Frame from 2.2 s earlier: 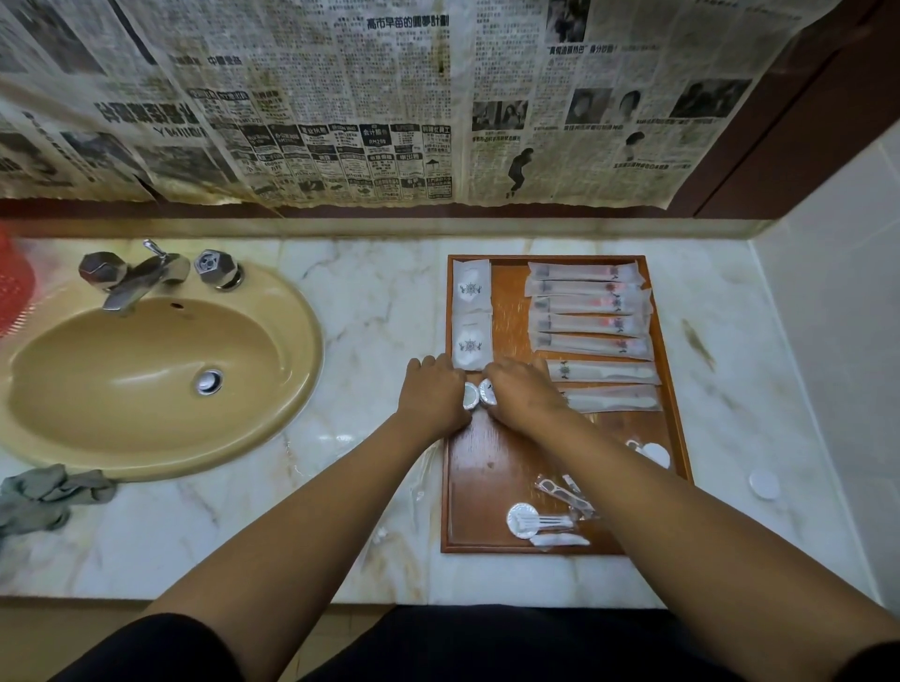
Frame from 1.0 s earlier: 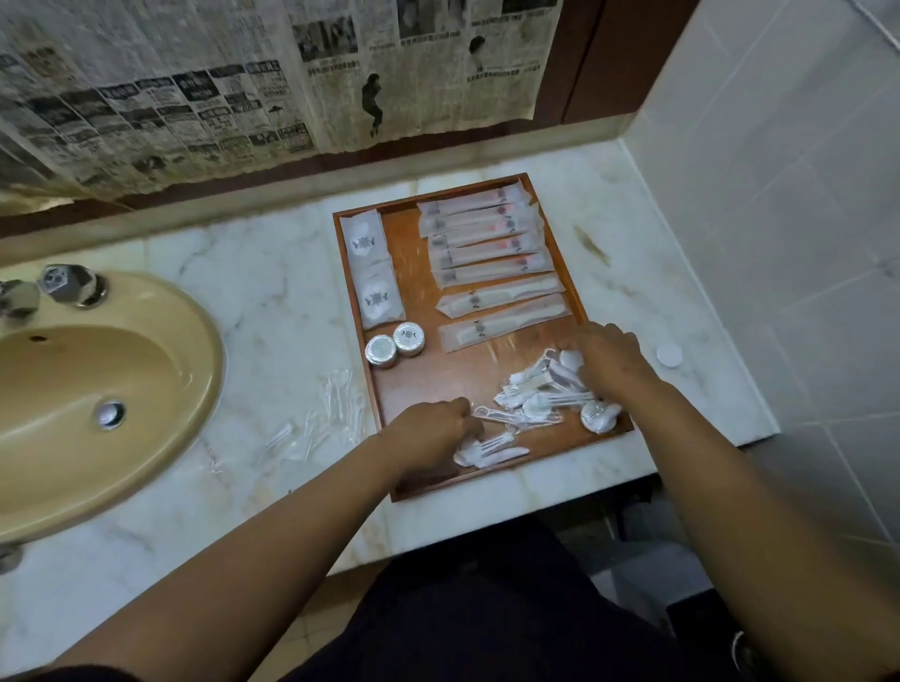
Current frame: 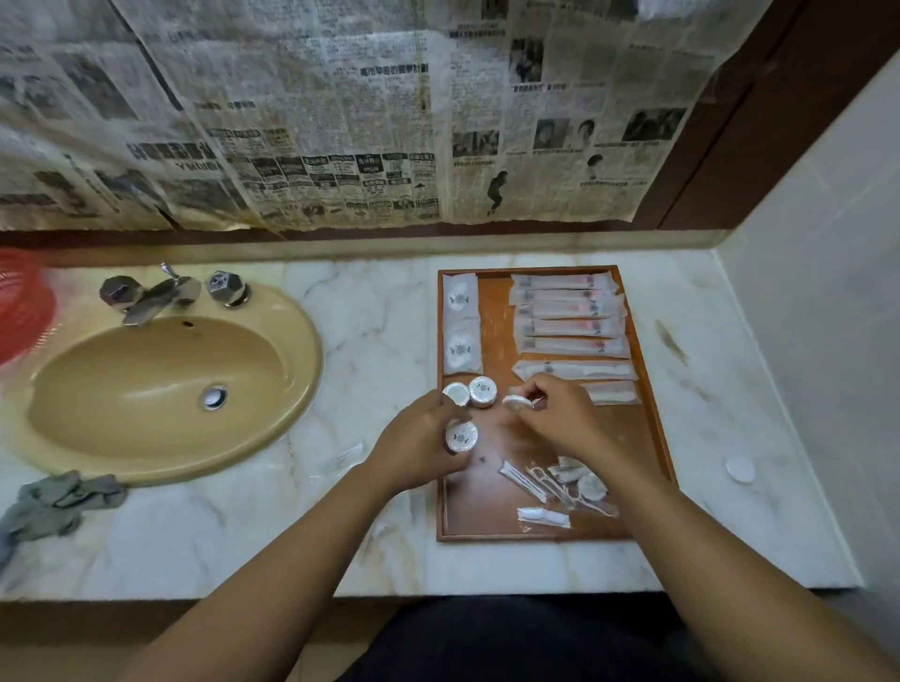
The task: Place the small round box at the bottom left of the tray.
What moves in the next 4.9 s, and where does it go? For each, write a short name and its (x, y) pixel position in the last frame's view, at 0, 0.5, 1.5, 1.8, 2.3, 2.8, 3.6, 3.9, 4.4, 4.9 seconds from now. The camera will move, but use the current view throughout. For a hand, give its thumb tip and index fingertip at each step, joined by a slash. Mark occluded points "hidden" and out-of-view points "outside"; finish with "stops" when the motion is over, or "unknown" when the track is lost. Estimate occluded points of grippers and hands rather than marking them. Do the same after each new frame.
small round white box: (461, 436) (482, 390) hidden hidden (483, 388) stops
small round white box: (517, 402) (540, 393) (470, 391) (453, 396) stops
small round white box: (740, 470) (740, 470) (740, 470) (740, 470) (740, 470) (740, 470) (740, 470) (733, 481) (726, 493) (726, 498)
left hand: (469, 453)/(467, 419) (487, 397)/(479, 388) (478, 406)/(476, 378) (467, 401)/(451, 386) (464, 403)/(449, 387) (498, 400)/(472, 361) (644, 452)/(659, 428) (679, 471)/(679, 452) (670, 482)/(645, 478) (647, 519)/(664, 508)
right hand: (509, 403)/(520, 402) (535, 396)/(539, 393) (485, 405)/(483, 399) (477, 401)/(467, 390) (516, 420)/(515, 397) (536, 427)/(537, 408) (725, 485)/(737, 449) (727, 487)/(734, 471) (713, 498)/(725, 479) (710, 504)/(723, 481)

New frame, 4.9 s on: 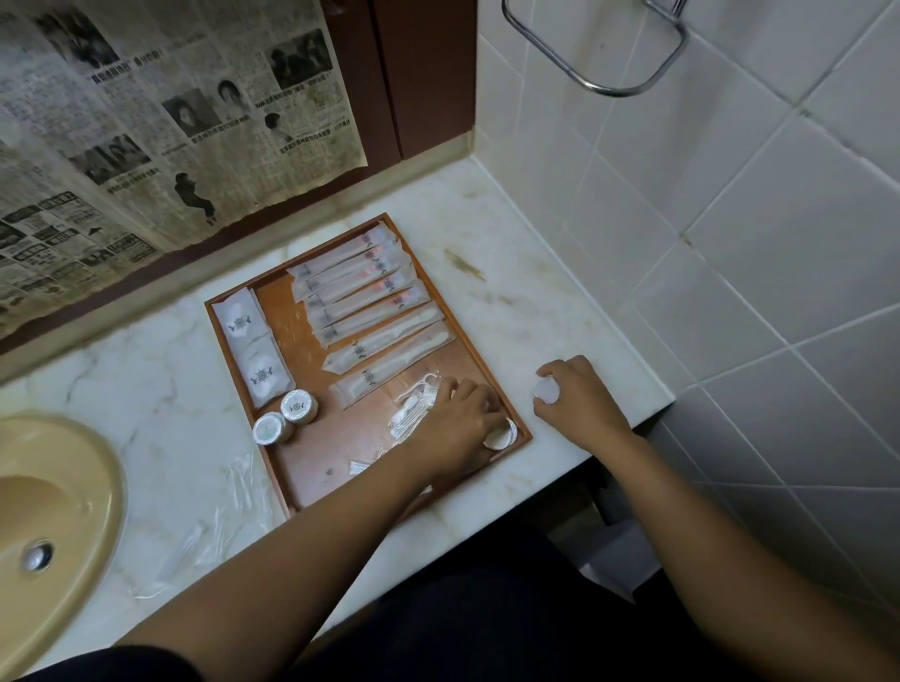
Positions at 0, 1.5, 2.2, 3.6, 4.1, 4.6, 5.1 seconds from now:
small round white box: (547, 389) (517, 371) (272, 417) (293, 420) (303, 402) (292, 396) (279, 409)
small round white box: (501, 435) hidden (220, 476) (265, 430) (203, 456) (216, 447) (221, 441)
left hand: (489, 446)/(500, 428) (484, 417)/(495, 412) (230, 479)/(230, 471) (270, 439)/(264, 422) (195, 465)/(185, 446) (242, 446)/(215, 433) (244, 442)/(220, 426)
right hand: (536, 402)/(541, 375) (526, 371)/(509, 362) (278, 412)/(267, 403) (290, 413)/(296, 412) (308, 395)/(297, 391) (298, 401)/(290, 383) (281, 406)/(275, 390)

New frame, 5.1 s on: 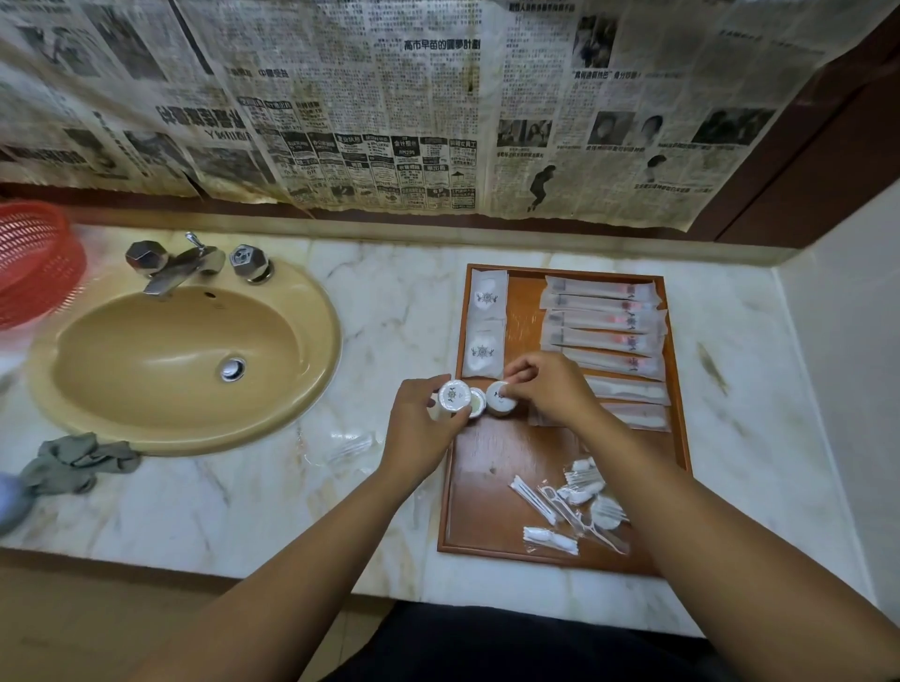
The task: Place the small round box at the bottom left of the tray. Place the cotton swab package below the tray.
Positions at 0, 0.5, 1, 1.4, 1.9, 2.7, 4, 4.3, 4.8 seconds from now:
small round white box: (454, 395) (500, 397) stops
bunch of clear swab and floss packets: (586, 498) (586, 498) (586, 498) (586, 498) (586, 498) (586, 498) (612, 494) (653, 486) (753, 508)
left hand: (470, 408)/(458, 382) (514, 411)/(500, 378) (497, 409)/(502, 364) (492, 422)/(475, 372) (482, 409)/(463, 404) (480, 431)/(462, 387) (581, 498)/(583, 481) (618, 488)/(621, 486) (722, 498)/(728, 484)
right hand: (502, 394)/(506, 379) (513, 388)/(513, 387) (515, 391)/(516, 394) (500, 417)/(503, 381) (496, 414)/(489, 382) (523, 431)/(532, 391) (623, 516)/(618, 477) (668, 507)/(668, 490) (752, 527)/(766, 496)

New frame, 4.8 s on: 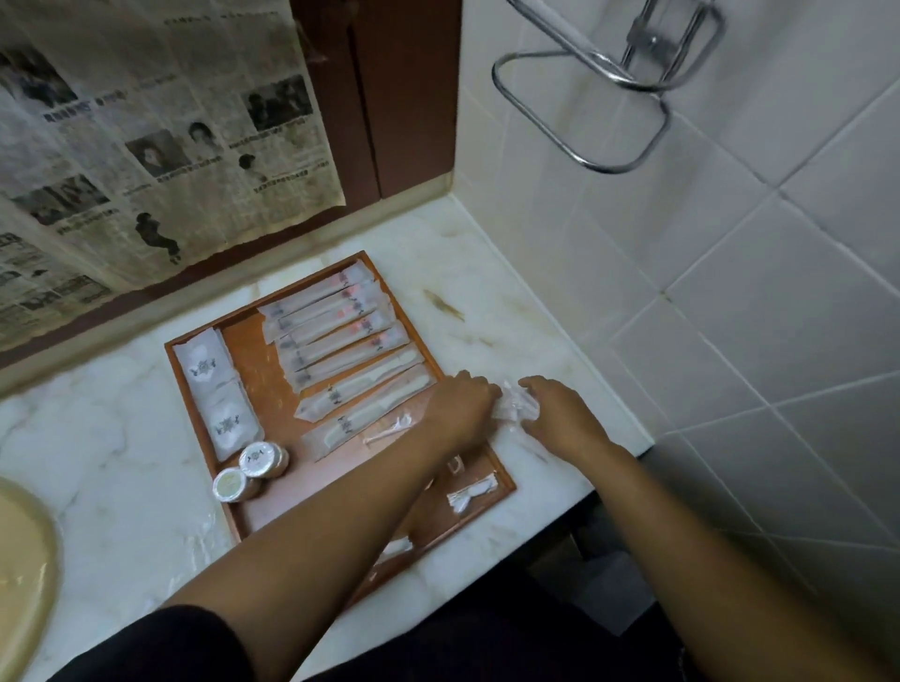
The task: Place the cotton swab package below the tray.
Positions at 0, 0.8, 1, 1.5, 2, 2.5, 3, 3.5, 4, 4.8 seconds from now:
small round white box: hidden (422, 476) (419, 477) (415, 478) (343, 483) (222, 496) (224, 485) stops
small white wrapped packet: (471, 492) (453, 501) (454, 506) (507, 424) hidden hidden hidden hidden hidden hidden
wrapped floss pick: (388, 429) (388, 429) (388, 429) (388, 429) (388, 429) (388, 429) (388, 429) (386, 436) (384, 442) (459, 429)
wrapped floss pick: hidden hidden hidden hidden hidden (315, 510) (315, 510) (315, 510) (329, 516) (371, 457)
left hand: (491, 413)/(492, 397) (418, 486)/(421, 458) (419, 487)/(418, 459) (413, 486)/(416, 463) (348, 495)/(331, 472) (232, 503)/(204, 497) (237, 489)/(207, 484) (267, 494)/(247, 475) (318, 514)/(326, 503) (362, 477)/(377, 466)
right hand: (522, 420)/(522, 386) (460, 499)/(452, 483) (453, 500)/(460, 494) (506, 428)/(513, 418) (380, 482)/(376, 463) (351, 484)/(344, 471) (347, 480)/(340, 469) (365, 452)/(359, 443) (400, 437)/(392, 443) (460, 422)/(451, 415)

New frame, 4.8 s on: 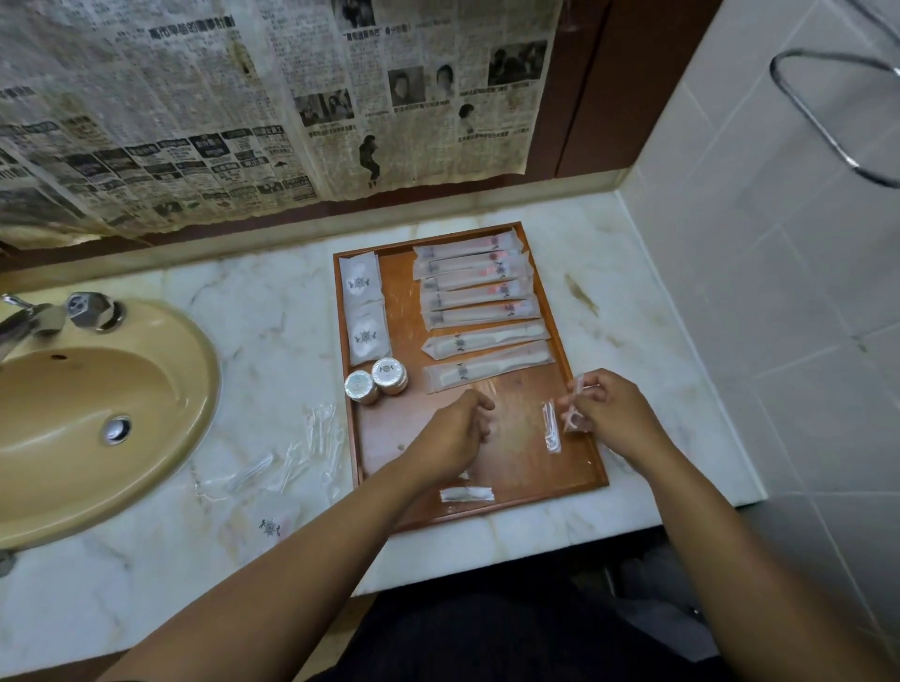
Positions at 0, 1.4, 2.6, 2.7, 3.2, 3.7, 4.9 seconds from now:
wrapped floss pick: (577, 408) (535, 398) (522, 396) (525, 398) (537, 398) stops
wrapped floss pick: (487, 404) (491, 407) (501, 394) (501, 395) (541, 413) (535, 412) (545, 413)
left hand: (475, 418)/(490, 414) (499, 419)/(476, 419) (513, 396)/(508, 406) (514, 396)/(516, 401) (515, 431)/(527, 419) (518, 403)/(521, 387) (534, 429)/(538, 430)
right hand: (579, 402)/(572, 393) (554, 386)/(549, 387) (546, 403)/(538, 394) (542, 404)/(536, 395) (563, 416)/(559, 411) (555, 413)/(559, 412) (561, 431)/(558, 425)

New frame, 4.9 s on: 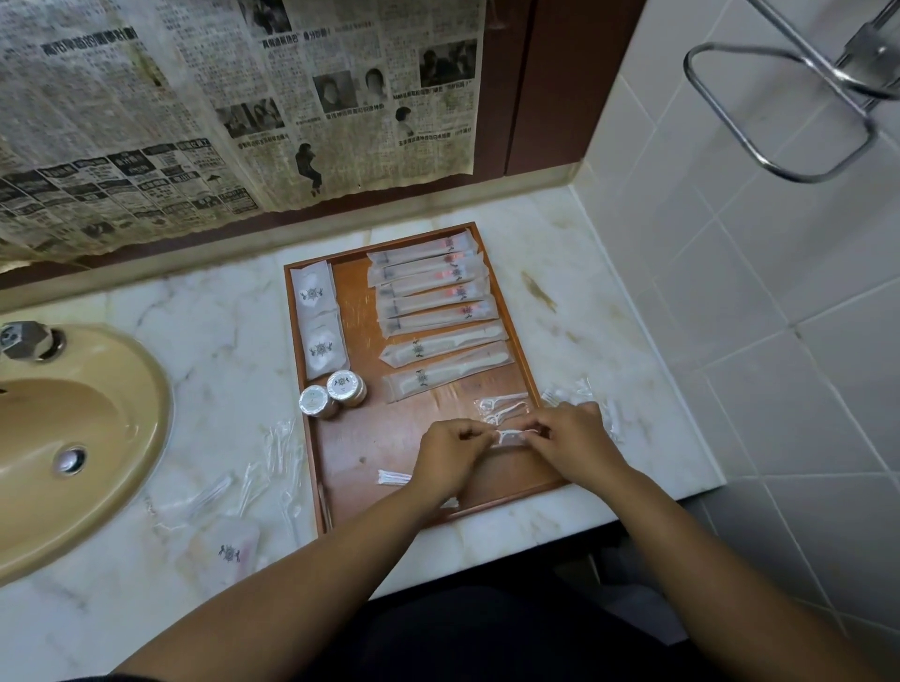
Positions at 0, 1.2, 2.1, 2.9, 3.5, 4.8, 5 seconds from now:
cotton swab packet: hidden hidden (573, 401) (538, 377) (520, 391) (333, 453) (330, 455)
red and white cotton swab packet: hidden hidden (572, 433) (572, 433) (573, 432) (378, 446) (378, 443)
left hand: (493, 433)/(497, 434) (558, 401)/(566, 370) (566, 400)/(556, 393) (539, 386)/(532, 381) (522, 401)/(519, 394) (331, 450)/(322, 462) (324, 461)/(318, 445)
right hand: (519, 434)/(516, 427) (608, 431)/(619, 403) (626, 409)/(637, 389) (615, 420)/(610, 414) (574, 453)/(567, 423) (371, 455)/(387, 456) (367, 447)/(387, 429)

